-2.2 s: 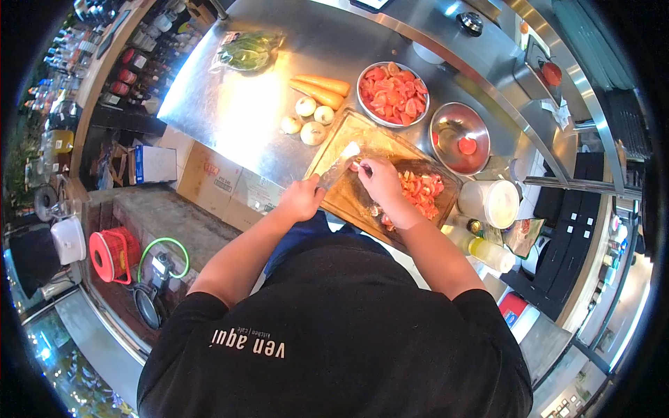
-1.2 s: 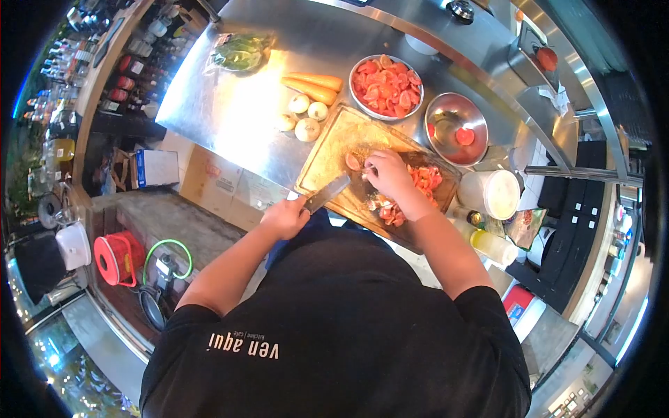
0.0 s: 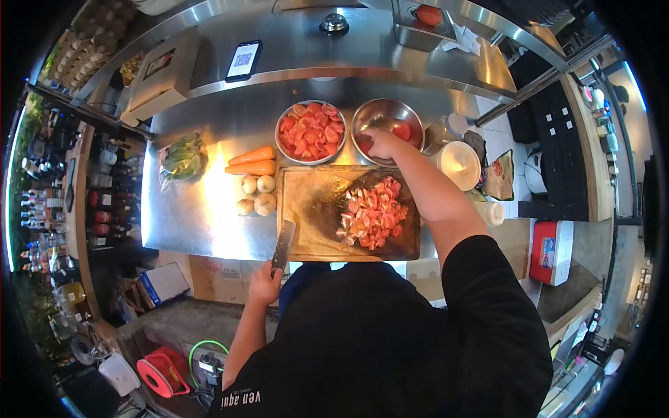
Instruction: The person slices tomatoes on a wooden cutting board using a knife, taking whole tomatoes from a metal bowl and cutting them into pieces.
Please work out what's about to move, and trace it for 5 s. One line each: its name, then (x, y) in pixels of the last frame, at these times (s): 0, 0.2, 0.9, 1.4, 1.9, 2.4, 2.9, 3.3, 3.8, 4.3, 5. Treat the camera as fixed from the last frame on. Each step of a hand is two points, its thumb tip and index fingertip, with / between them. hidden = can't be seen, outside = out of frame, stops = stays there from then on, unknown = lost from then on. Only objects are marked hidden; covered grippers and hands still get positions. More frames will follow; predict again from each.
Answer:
kitchen knife: (283, 246) (285, 243) (293, 239) (287, 244) (293, 239) (301, 233) (311, 230) (316, 235) (300, 256) (282, 247) (287, 244)
red tomato wedge: (366, 141) (370, 135) (326, 193) (310, 225) (311, 225) (314, 224) (319, 226) (321, 225) (317, 224) (305, 174) hidden
small tomato slice: hidden hidden hidden hidden hidden (313, 207) (313, 207) (313, 207) (313, 207) (313, 207) (312, 221)
left hand: (279, 266)/(273, 266) (281, 264)/(276, 263) (286, 261)/(280, 260) (282, 265)/(277, 261) (287, 262)/(281, 261) (294, 255)/(288, 254) (301, 251)/(296, 249) (307, 255)/(302, 252) (291, 279)/(286, 279) (278, 271)/(275, 271) (282, 266)/(277, 267)
right hand: (370, 144)/(364, 130) (366, 144)/(367, 128) (324, 201)/(323, 185) (307, 229)/(305, 221) (316, 225)/(313, 217) (315, 222)/(317, 219) (323, 224)/(324, 222) (327, 224)/(327, 222) (333, 227)/(328, 220) (300, 177)/(297, 164) (318, 215)/(315, 207)

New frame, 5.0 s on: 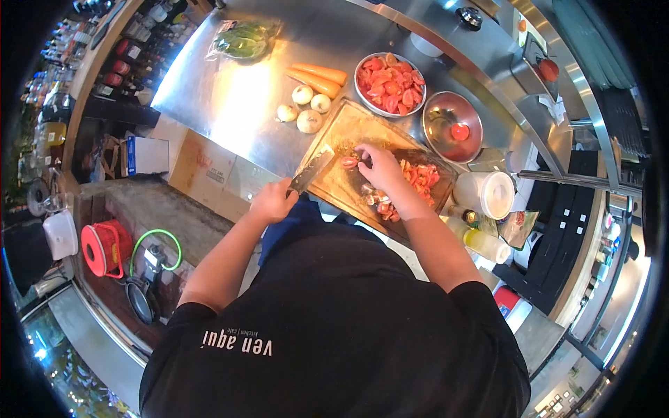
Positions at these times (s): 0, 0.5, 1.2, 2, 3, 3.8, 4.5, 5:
kitchen knife: (310, 170) (326, 166) (342, 173) (313, 181) (315, 176) (318, 175) (324, 161) (354, 149)
left hand: (295, 189)/(287, 188) (311, 184)/(304, 181) (327, 187)/(321, 182) (300, 200)/(292, 198) (303, 194)/(296, 190) (302, 195)/(294, 192) (305, 185)/(302, 174) (329, 169)/(332, 150)
right hand: (358, 160)/(359, 151) (347, 161)/(351, 160) (353, 168)/(357, 170) (357, 172)/(354, 166) (449, 131)/(457, 122) (560, 79)/(574, 85) (559, 86)/(563, 83) (431, 223)/(438, 216)

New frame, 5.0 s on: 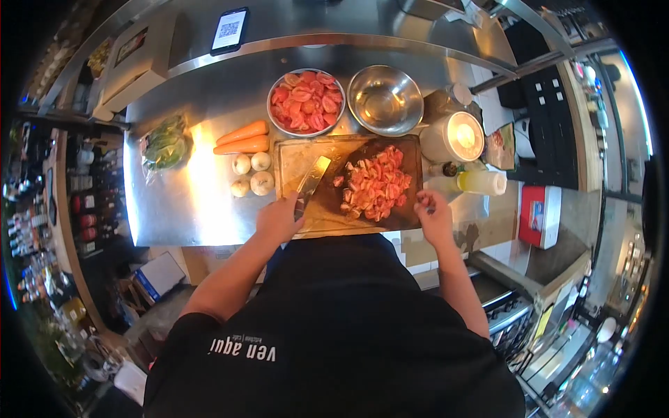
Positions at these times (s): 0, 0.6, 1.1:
kitchen knife: (311, 183) (341, 148) (391, 107)
left hand: (303, 214)/(295, 197) (316, 168)/(321, 152) (371, 116)/(373, 105)
right hand: (416, 203)/(419, 193) (403, 264)/(408, 255) (420, 249)/(424, 239)

